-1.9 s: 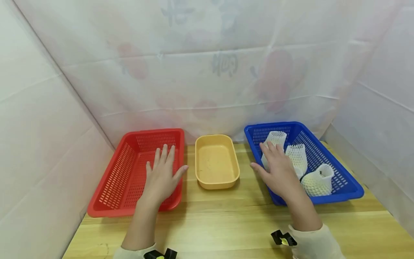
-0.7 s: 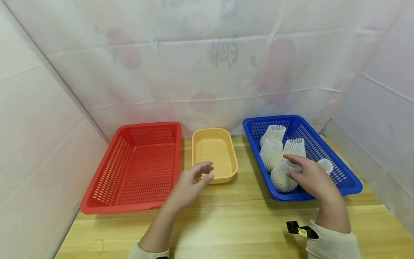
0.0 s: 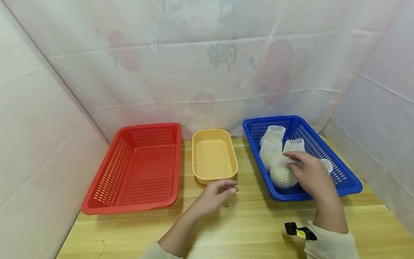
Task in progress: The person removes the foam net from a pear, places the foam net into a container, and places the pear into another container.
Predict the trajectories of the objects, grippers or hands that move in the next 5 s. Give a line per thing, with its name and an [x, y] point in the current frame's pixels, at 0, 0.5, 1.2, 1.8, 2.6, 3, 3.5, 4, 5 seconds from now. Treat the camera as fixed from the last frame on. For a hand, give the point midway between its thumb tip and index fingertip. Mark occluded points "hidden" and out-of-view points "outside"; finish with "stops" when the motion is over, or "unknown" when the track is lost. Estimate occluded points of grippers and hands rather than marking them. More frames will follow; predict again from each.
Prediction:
yellow pear: [282, 176] [271, 175] [233, 193] [221, 202] [215, 204] [215, 203] [218, 206] [219, 208] [223, 209]
white foam net: [283, 173] [274, 173] [233, 187] [222, 196] [217, 199] [216, 199] [218, 202] [219, 204] [222, 203]
left hand: [241, 190] [257, 189] [239, 175] [228, 182] [222, 183] [218, 183] [213, 185] [215, 189] [224, 197]
right hand: [292, 160] [282, 163] [229, 177] [214, 190] [210, 193] [210, 191] [209, 195] [210, 202] [222, 204]

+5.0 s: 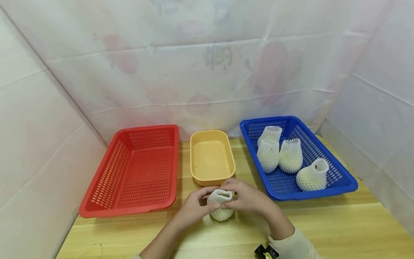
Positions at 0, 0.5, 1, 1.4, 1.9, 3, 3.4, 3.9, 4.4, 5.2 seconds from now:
white foam net: [221, 204] [220, 203] [220, 203] [220, 203] [220, 202] [220, 202] [220, 200] [220, 201] [220, 196] [219, 191]
right hand: [220, 204] [220, 203] [222, 201] [222, 201] [220, 200] [222, 199] [221, 198] [221, 198] [222, 196] [224, 195]

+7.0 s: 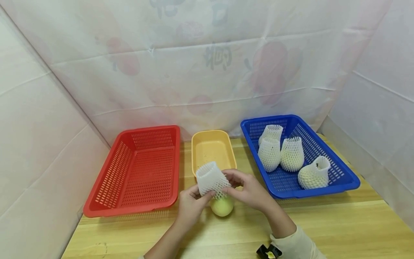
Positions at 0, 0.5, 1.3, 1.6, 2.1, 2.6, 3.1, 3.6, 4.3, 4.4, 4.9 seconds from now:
white foam net: [213, 181] [209, 171] [209, 167] [210, 164] [211, 158] [211, 159] [215, 165] [214, 167] stops
left hand: [216, 191] [213, 183] [208, 169] [209, 166] [205, 162] [209, 166] [213, 170] [214, 169] [216, 178] [216, 179] [218, 175]
right hand: [224, 184] [228, 173] [224, 165] [220, 173] [223, 167] [223, 165] [223, 169] [222, 173] [222, 179] stops

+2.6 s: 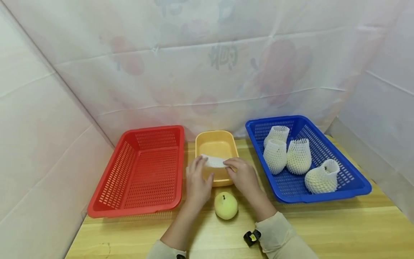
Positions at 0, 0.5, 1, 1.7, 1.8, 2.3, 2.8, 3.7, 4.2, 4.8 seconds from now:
yellow pear: [226, 206] [226, 206] [226, 206] [226, 206] [226, 206] [226, 206] [226, 207] [220, 199] [217, 200] [209, 191]
white foam net: [215, 162] [219, 168] [219, 170] [217, 170] stops
left hand: [213, 167] [217, 171] [218, 171] [220, 180] [220, 180] [222, 177] [223, 175] [224, 192] [225, 197] [212, 183]
right hand: [228, 167] [227, 171] [226, 174] [226, 181] [227, 182] [224, 180] [225, 203] [219, 196] [215, 194] [212, 185]

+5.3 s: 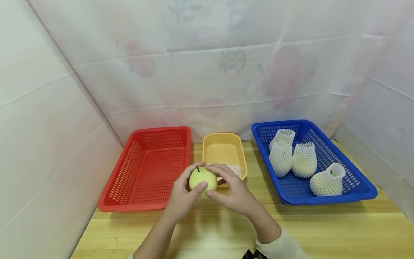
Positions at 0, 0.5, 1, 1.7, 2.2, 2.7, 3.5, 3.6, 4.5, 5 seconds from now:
yellow pear: [202, 183] [180, 177] [165, 178] [170, 186] [172, 189] stops
left hand: [207, 175] [189, 171] [174, 173] [179, 187] [179, 188] [179, 189] [179, 188] [179, 188] [179, 186] [206, 173]
right hand: [207, 182] [184, 179] [176, 185] [179, 196] [179, 197] [181, 200] [191, 191] [199, 187] [310, 157] [331, 162]

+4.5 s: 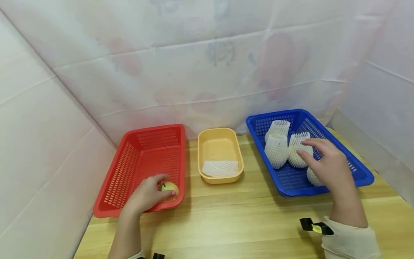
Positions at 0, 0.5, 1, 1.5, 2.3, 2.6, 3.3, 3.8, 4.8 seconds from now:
pear in white foam net: [314, 177] [314, 177] [329, 170] [328, 169] [317, 166] [316, 169] [301, 185] [286, 194] [237, 203]
left hand: [175, 186] [200, 171] [263, 189] [298, 192] [308, 173] [308, 172] [306, 180] [291, 186] [248, 198]
right hand: [305, 148] [327, 152] [328, 157] [327, 159] [322, 151] [320, 153] [295, 168] [275, 177] [238, 194]

